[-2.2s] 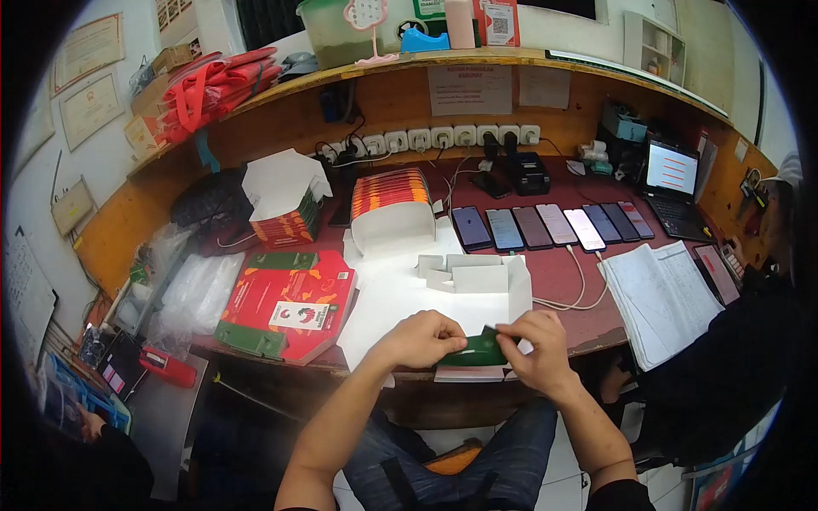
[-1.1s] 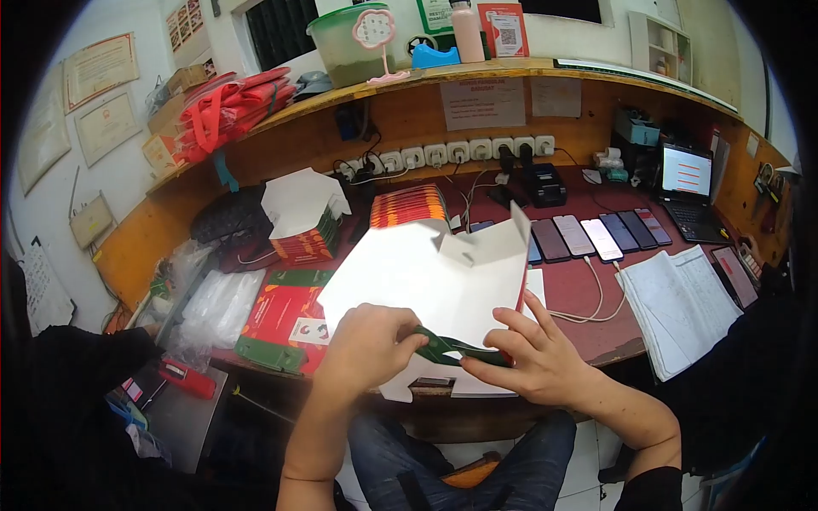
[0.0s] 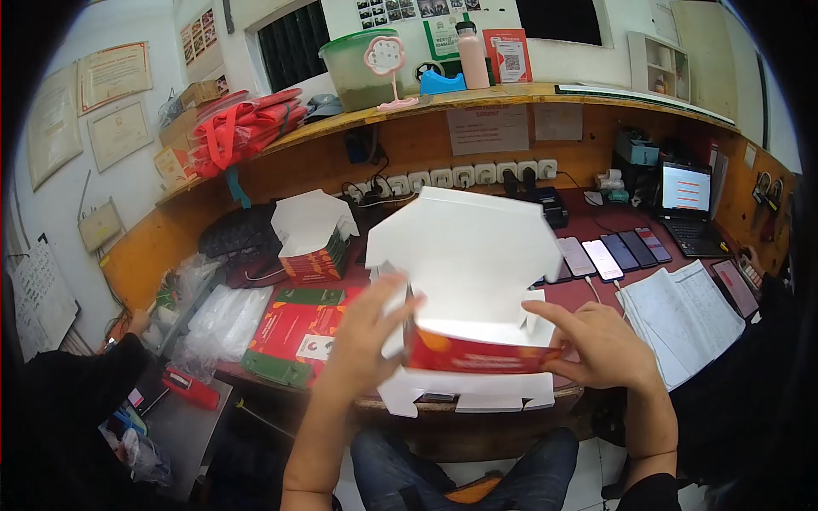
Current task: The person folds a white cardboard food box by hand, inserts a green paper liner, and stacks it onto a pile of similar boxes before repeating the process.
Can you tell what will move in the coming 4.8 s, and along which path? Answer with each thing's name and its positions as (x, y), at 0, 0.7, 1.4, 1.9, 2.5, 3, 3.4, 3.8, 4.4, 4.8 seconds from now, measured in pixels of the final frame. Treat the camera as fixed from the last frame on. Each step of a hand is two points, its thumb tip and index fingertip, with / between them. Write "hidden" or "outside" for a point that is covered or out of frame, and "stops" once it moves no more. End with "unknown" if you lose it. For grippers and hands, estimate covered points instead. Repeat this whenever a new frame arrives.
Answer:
red and green cardboard food box with white inside: (470, 291) (477, 356) (468, 349) (466, 349) (500, 341) (508, 336) (501, 343) (475, 346) (478, 344) (529, 372)
left hand: (399, 343)/(416, 295) (437, 432)/(438, 416) (431, 378)/(422, 370) (447, 397)/(451, 383) (441, 394)/(437, 391) (435, 382)/(429, 380) (435, 379)/(430, 373) (456, 383)/(453, 372) (464, 396)/(462, 381) (483, 436)/(498, 421)
right hand: (550, 367)/(529, 301) (492, 396)/(486, 395) (465, 389)/(450, 356) (457, 399)/(434, 348) (521, 368)/(525, 357) (514, 358)/(517, 346) (524, 347)/(532, 339) (485, 372)/(480, 366) (520, 440)/(498, 402) (524, 325)/(503, 279)

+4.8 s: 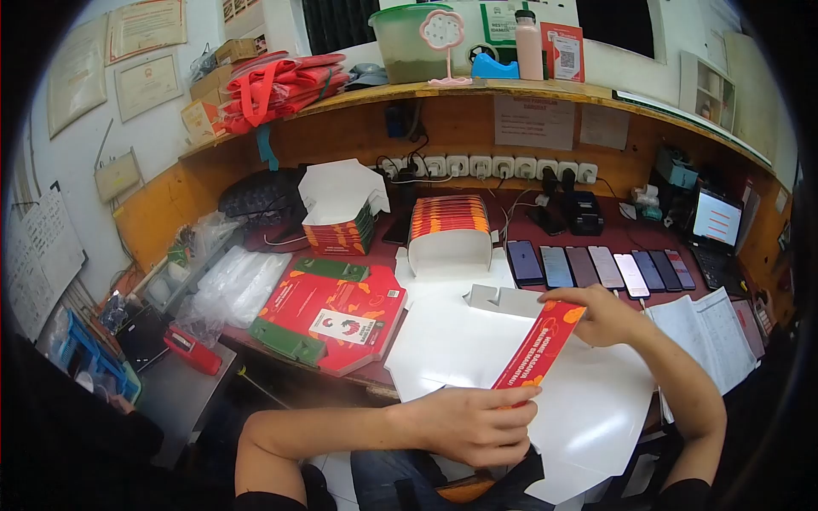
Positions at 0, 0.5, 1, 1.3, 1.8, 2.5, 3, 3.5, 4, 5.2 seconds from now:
red and green cardboard food box with white inside: (562, 383) (565, 335) (458, 274) (443, 295) (454, 276) (447, 271) (446, 261) (445, 257) stops
red and green cardboard food box with white inside: (460, 345) (474, 347) (502, 379) (507, 357) stops
nested stack of red and orange folded boxes: (449, 220) (449, 220) (449, 220) (449, 220) (449, 220) (449, 220) (449, 220) (449, 220) (449, 220) (446, 200)
left hand: (507, 446)/(527, 432) (458, 384)/(444, 342) (434, 385)/(426, 363) (370, 287)/(367, 280) (423, 251)/(409, 232) (421, 268)/(408, 234) (427, 233)/(401, 212) (458, 216)/(431, 203) (427, 246)/(398, 218) (418, 228)/(414, 207)
right hand: (560, 333)/(546, 282) (599, 268)/(595, 255) (524, 243)/(528, 231) (492, 265)/(496, 251) (495, 244)/(499, 234) (488, 246)/(492, 227) (483, 248)/(489, 226) (474, 252)/(478, 230) (480, 263)/(491, 249) (480, 221)/(485, 200)

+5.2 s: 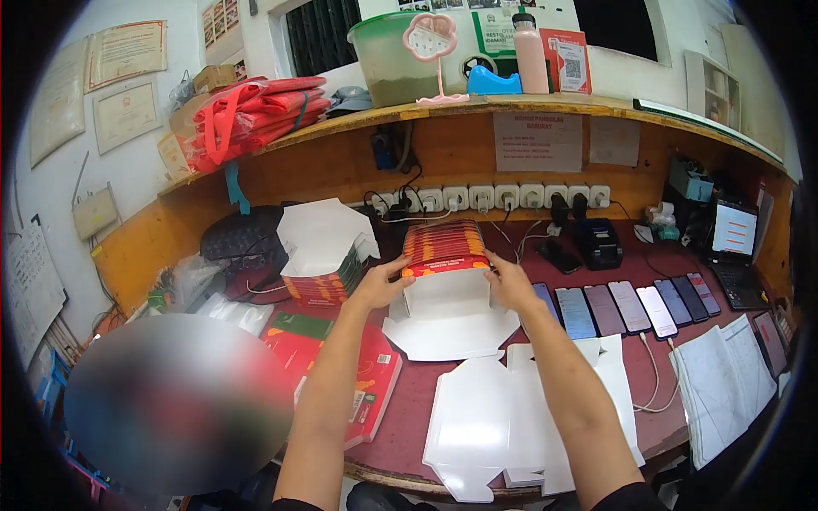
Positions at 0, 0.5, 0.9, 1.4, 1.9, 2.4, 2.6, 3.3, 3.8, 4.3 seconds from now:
red and green cardboard food box with white inside: (449, 310) (448, 307) (448, 309) (449, 330) stops
red and green cardboard food box with white inside: (524, 411) (524, 411) (524, 411) (531, 405) (537, 410) (526, 404) (516, 397) (509, 399) (506, 389) (492, 401)
left hand: (412, 279)/(406, 253) (411, 292)/(396, 276) (411, 318)/(402, 303) outside/(511, 493) outside/(475, 494) (461, 479)/(463, 461) (480, 471)/(482, 452) (493, 484)/(489, 478) (499, 481)/(508, 443) (476, 484)/(478, 441)
right hand: (485, 268)/(490, 242) (488, 298)/(498, 276) (488, 306)/(499, 284) (564, 482)/(547, 426) (580, 493)/(577, 483) (610, 447)/(606, 438) (576, 465)/(573, 451) (503, 488)/(499, 455) (525, 488)/(539, 457) (557, 489)/(566, 482)

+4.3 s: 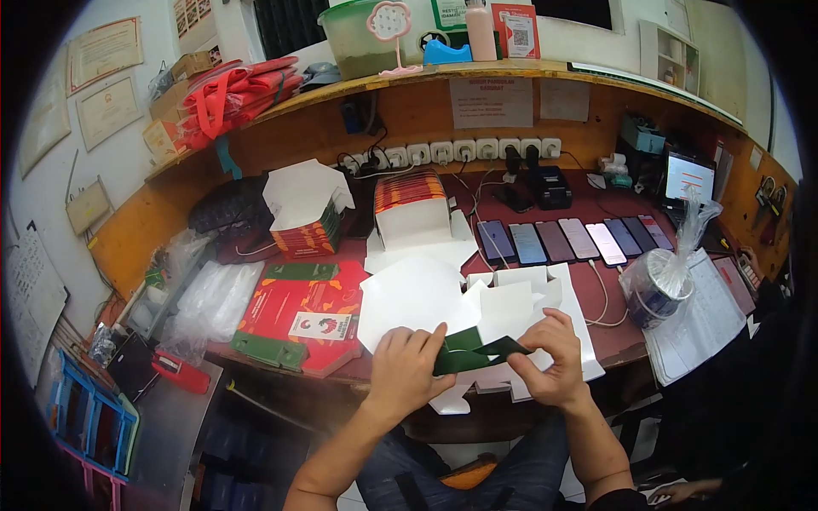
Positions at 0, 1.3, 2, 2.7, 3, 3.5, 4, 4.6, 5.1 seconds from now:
red and green cardboard food box with white inside: (460, 319) (478, 285) (502, 322) (496, 325) (486, 325) (488, 323) (487, 318) (462, 310) (433, 313)
left hand: (448, 370)/(442, 325) (432, 355)/(435, 301) (452, 412)/(440, 385) (450, 383)/(435, 382) (445, 382)/(432, 381) (429, 372)/(417, 375) (441, 382)/(442, 369) (442, 368)/(441, 355) (442, 366)/(441, 355)
right hand: (510, 358)/(516, 351) (515, 351)/(510, 329) (515, 384)/(505, 378) (475, 387)/(486, 375) (479, 376)/(479, 378) (464, 378)/(459, 357) (464, 380)/(454, 355) (475, 365)/(478, 351) (472, 349)/(457, 337)

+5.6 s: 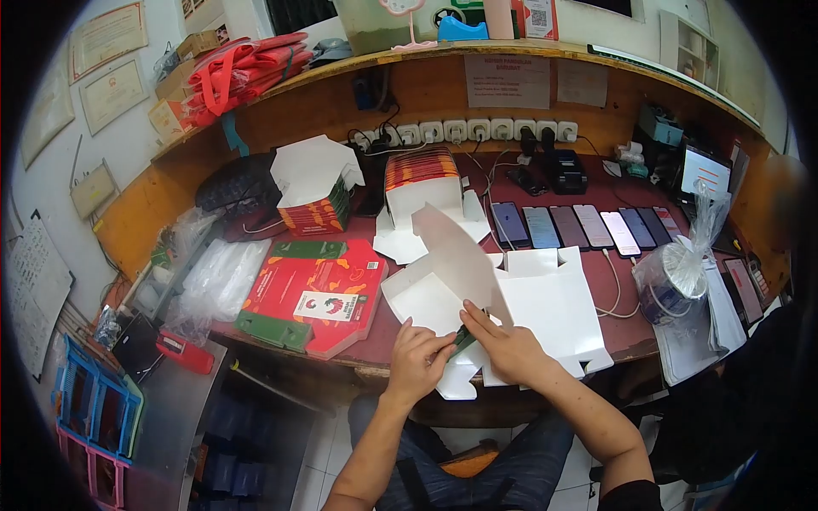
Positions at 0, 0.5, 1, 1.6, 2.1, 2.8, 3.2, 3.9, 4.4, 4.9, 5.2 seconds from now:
red and green cardboard food box with white inside: (447, 291) (515, 310) (440, 241) (428, 230) (423, 228) (419, 229) (422, 230) (419, 231) (420, 231) (426, 227) (427, 231)
left hand: (453, 348)/(454, 336) (459, 371)/(478, 359) (397, 225)/(394, 228) (393, 232)/(382, 212) (404, 179)/(382, 170) (411, 188)/(389, 180) (400, 184)/(387, 178) (395, 187)/(387, 180) (396, 188)/(386, 179) (403, 193)/(375, 179) (401, 241)/(387, 211)
right hand: (494, 351)/(468, 312) (514, 313)/(486, 245) (493, 205)/(492, 188) (461, 207)/(469, 187) (459, 211)/(463, 189) (452, 220)/(458, 189) (464, 219)/(463, 188) (456, 222)/(457, 187) (454, 224)/(457, 188) (462, 222)/(471, 207) (464, 227)/(473, 208)

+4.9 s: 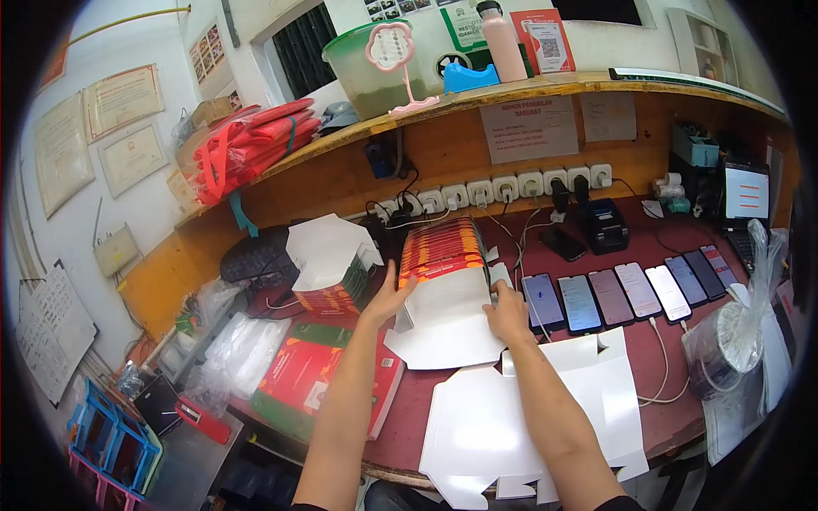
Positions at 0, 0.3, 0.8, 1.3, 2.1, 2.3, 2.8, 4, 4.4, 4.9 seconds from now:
red and green cardboard food box with white inside: (446, 316) (449, 317) (447, 313) (446, 312) (427, 326) (439, 319) (445, 317) stops
red and green cardboard food box with white inside: (521, 422) (521, 422) (521, 422) (521, 422) (545, 417) (543, 416) (543, 413) (545, 412) (528, 423) (511, 431)
nested stack of red and orange folded boxes: (441, 249) (440, 250) (431, 251) (426, 252) (413, 266) (422, 262) (427, 257) (439, 255) stops
left hand: (418, 279)/(389, 261) (421, 329)/(407, 294) (410, 292)/(404, 267) (411, 286)/(406, 272) (470, 454)/(477, 418) (454, 370)/(434, 344) (483, 359)/(472, 331) outside/(512, 487) (484, 485)/(486, 479) (455, 508)/(460, 504)
right hand: (487, 306)/(496, 288) (490, 311)/(500, 288) (486, 272)/(488, 246) (483, 269)/(482, 261) outside/(536, 482) (545, 507)/(543, 481) (543, 510)/(545, 481) (536, 494)/(536, 484) (513, 506)/(520, 480) (558, 485)/(563, 478)

